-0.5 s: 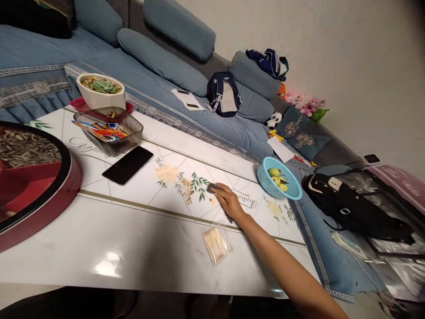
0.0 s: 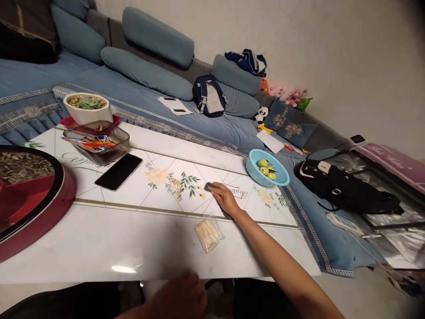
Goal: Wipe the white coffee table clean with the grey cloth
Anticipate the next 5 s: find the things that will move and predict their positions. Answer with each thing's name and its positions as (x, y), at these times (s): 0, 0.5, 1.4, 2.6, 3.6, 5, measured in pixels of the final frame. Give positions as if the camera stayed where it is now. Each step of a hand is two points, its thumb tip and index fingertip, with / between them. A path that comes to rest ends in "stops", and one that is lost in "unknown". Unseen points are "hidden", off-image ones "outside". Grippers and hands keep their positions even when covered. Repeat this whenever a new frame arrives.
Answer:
grey cloth: (211, 189) (228, 217) hidden (199, 218) (206, 191) hidden
clear bag of toothpicks: (209, 233) (209, 233) (191, 247) (147, 296) hidden hidden
left hand: (197, 308)/(204, 303) (206, 219)/(205, 215) (197, 233)/(178, 240) (150, 260)/(142, 274) (138, 267)/(168, 250) unknown
right hand: (214, 193)/(208, 188) (231, 220)/(224, 212) unknown

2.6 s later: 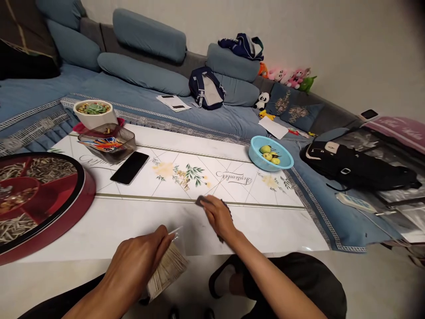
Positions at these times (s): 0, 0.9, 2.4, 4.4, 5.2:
grey cloth: (206, 204) (211, 180) hidden (215, 225) (202, 203)
clear bag of toothpicks: (166, 269) hidden hidden (267, 185) (267, 185)
left hand: (165, 237)/(160, 248) (156, 244)/(180, 229) unknown
right hand: (208, 205)/(201, 199) (212, 183)/(206, 179) (225, 215)/(219, 207) (205, 226)/(202, 212) (261, 222)/(267, 238)

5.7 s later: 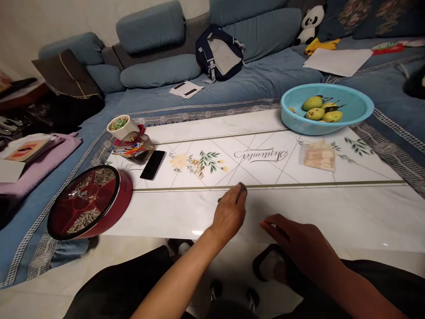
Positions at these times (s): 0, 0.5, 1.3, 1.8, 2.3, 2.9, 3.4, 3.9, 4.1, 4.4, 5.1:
grey cloth: (238, 191) (216, 222) (225, 231) (175, 233) (145, 224) (164, 193) (174, 156) (170, 173) (176, 189) (211, 170) (224, 154)
small pile of tan food scraps: (196, 166) (196, 166) (196, 166) (196, 166) (196, 166) (196, 166) (196, 166) (196, 166) (196, 166) (234, 170) (254, 163)
left hand: (238, 208)/(246, 192) (243, 227)/(247, 212) (247, 240)/(254, 229) (189, 230)/(193, 217) (162, 212)/(164, 200) (177, 184)/(181, 173) (190, 152)/(196, 148) (172, 169)/(177, 164) (191, 181)/(192, 171) (220, 158)/(221, 149) (223, 154)/(227, 145)
right hand: (263, 224)/(267, 230) (279, 271)/(288, 293) (254, 214)/(264, 222) (241, 214)/(253, 211) (234, 214)/(245, 222) (236, 215)/(248, 230) (240, 222)/(249, 237) (240, 231)/(246, 246) (234, 236)/(239, 247) (235, 234)/(240, 243) (234, 241)/(236, 244)

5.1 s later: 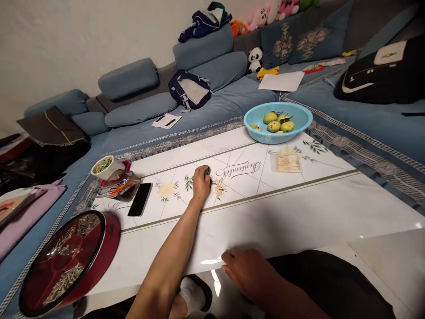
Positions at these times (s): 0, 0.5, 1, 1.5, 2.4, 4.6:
grey cloth: (205, 175) (187, 198) (220, 211) (238, 204) (214, 190) (138, 247)
left hand: (204, 175)/(206, 166) (195, 196)/(196, 185) (218, 223)/(224, 218) (237, 214)/(245, 209) (216, 197)/(220, 192) (154, 250)/(153, 237)
right hand: (227, 266)/(230, 268) (227, 259)/(229, 264) (231, 272)/(232, 269) (236, 270)/(235, 268) (244, 266)/(239, 267) unknown

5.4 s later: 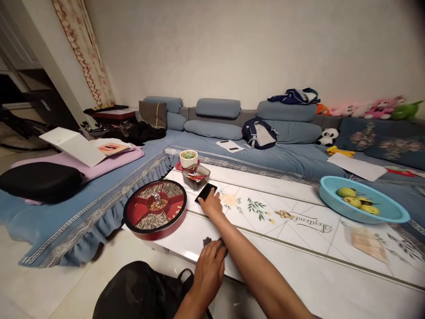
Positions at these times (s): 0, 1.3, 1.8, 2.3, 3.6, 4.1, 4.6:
grey cloth: (212, 245) (229, 202) (233, 198) (241, 211) (208, 206) (208, 206) (200, 197)
black smartphone: (206, 193) (258, 259) (252, 262) (254, 261) (256, 258) stops
translucent grey tub of snack packets: (196, 176) (196, 176) (196, 176) (196, 176) hidden (223, 180) (267, 187)
left hand: (216, 259)/(225, 245) (231, 210)/(233, 202) (234, 206)/(237, 200) (240, 215)/(245, 209) (212, 213)/(216, 203) (214, 214)/(218, 203) (208, 201)/(210, 195)
right hand: (202, 199)/(214, 191) (271, 280)/(267, 249) (269, 291)/(263, 256) (272, 290)/(264, 256) unknown

